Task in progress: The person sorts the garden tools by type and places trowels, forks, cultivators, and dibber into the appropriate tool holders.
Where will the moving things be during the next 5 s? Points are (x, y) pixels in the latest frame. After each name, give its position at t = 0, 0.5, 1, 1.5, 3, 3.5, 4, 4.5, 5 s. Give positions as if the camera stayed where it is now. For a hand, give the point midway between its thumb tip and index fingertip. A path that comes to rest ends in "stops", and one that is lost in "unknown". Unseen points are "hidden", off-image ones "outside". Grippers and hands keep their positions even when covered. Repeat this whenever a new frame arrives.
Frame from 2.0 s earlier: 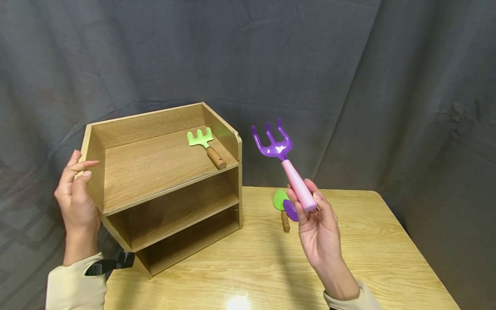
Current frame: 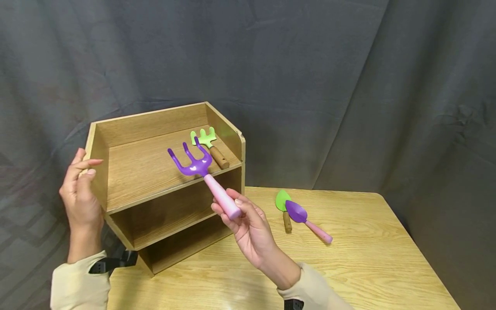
purple hand rake with pink handle: (208, 178) (194, 175) (182, 170) (173, 166) (165, 161) (163, 163) stops
right hand: (234, 199) (219, 194) (206, 188) (193, 179) (172, 176) (166, 181) (165, 184) (165, 183) (170, 186)

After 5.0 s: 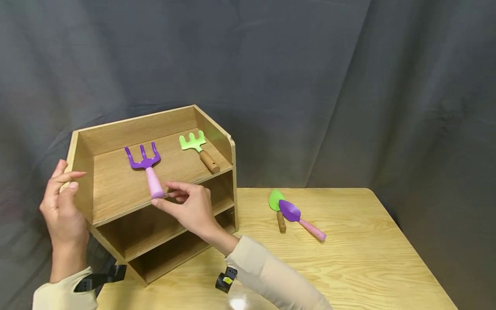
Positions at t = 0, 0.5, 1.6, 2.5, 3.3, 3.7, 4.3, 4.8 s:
right hand: (159, 194) (176, 205) (245, 209) (276, 209) (297, 209) (305, 214) (312, 216) (317, 215)

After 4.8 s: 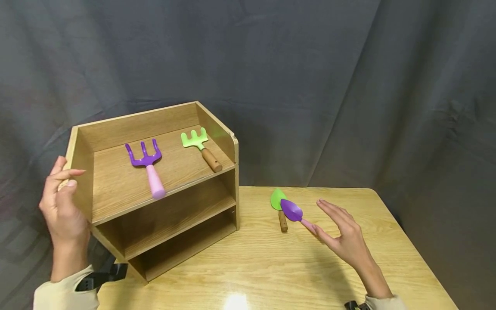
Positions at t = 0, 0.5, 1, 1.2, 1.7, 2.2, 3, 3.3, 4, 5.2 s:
right hand: (321, 217) (329, 217) (332, 219) (332, 220) (332, 221) (333, 224) (334, 230) (334, 231) (330, 236) (324, 238)

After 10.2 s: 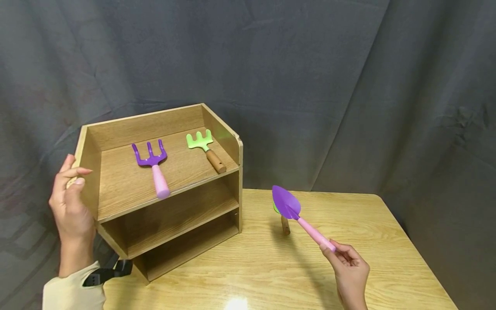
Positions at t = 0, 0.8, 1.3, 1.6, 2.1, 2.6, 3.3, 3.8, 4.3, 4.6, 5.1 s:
purple trowel with pink handle: (300, 220) (289, 223) (283, 224) (276, 225) (266, 225) (257, 223) (248, 220) (238, 219) (233, 213) (230, 211) (224, 204)
right hand: (331, 247) (323, 251) (319, 254) (311, 254) (301, 252) (291, 247) (277, 243) (266, 242) (258, 238) (254, 237) (244, 230)

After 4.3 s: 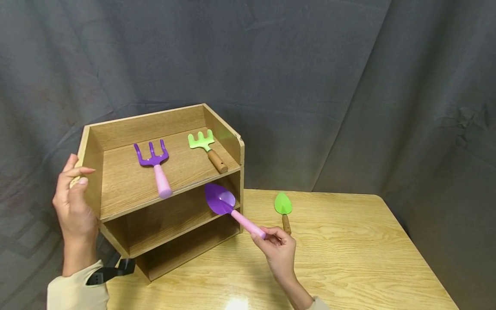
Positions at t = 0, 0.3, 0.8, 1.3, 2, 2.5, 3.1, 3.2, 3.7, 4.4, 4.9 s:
purple trowel with pink handle: (234, 213) (232, 211) (225, 204) (223, 201) (223, 196) (223, 192) (221, 192) (220, 191) (219, 193) stops
right hand: (259, 237) (256, 237) (246, 230) (241, 226) (238, 217) (236, 213) (231, 211) (231, 211) (230, 211) (226, 208) (226, 209)

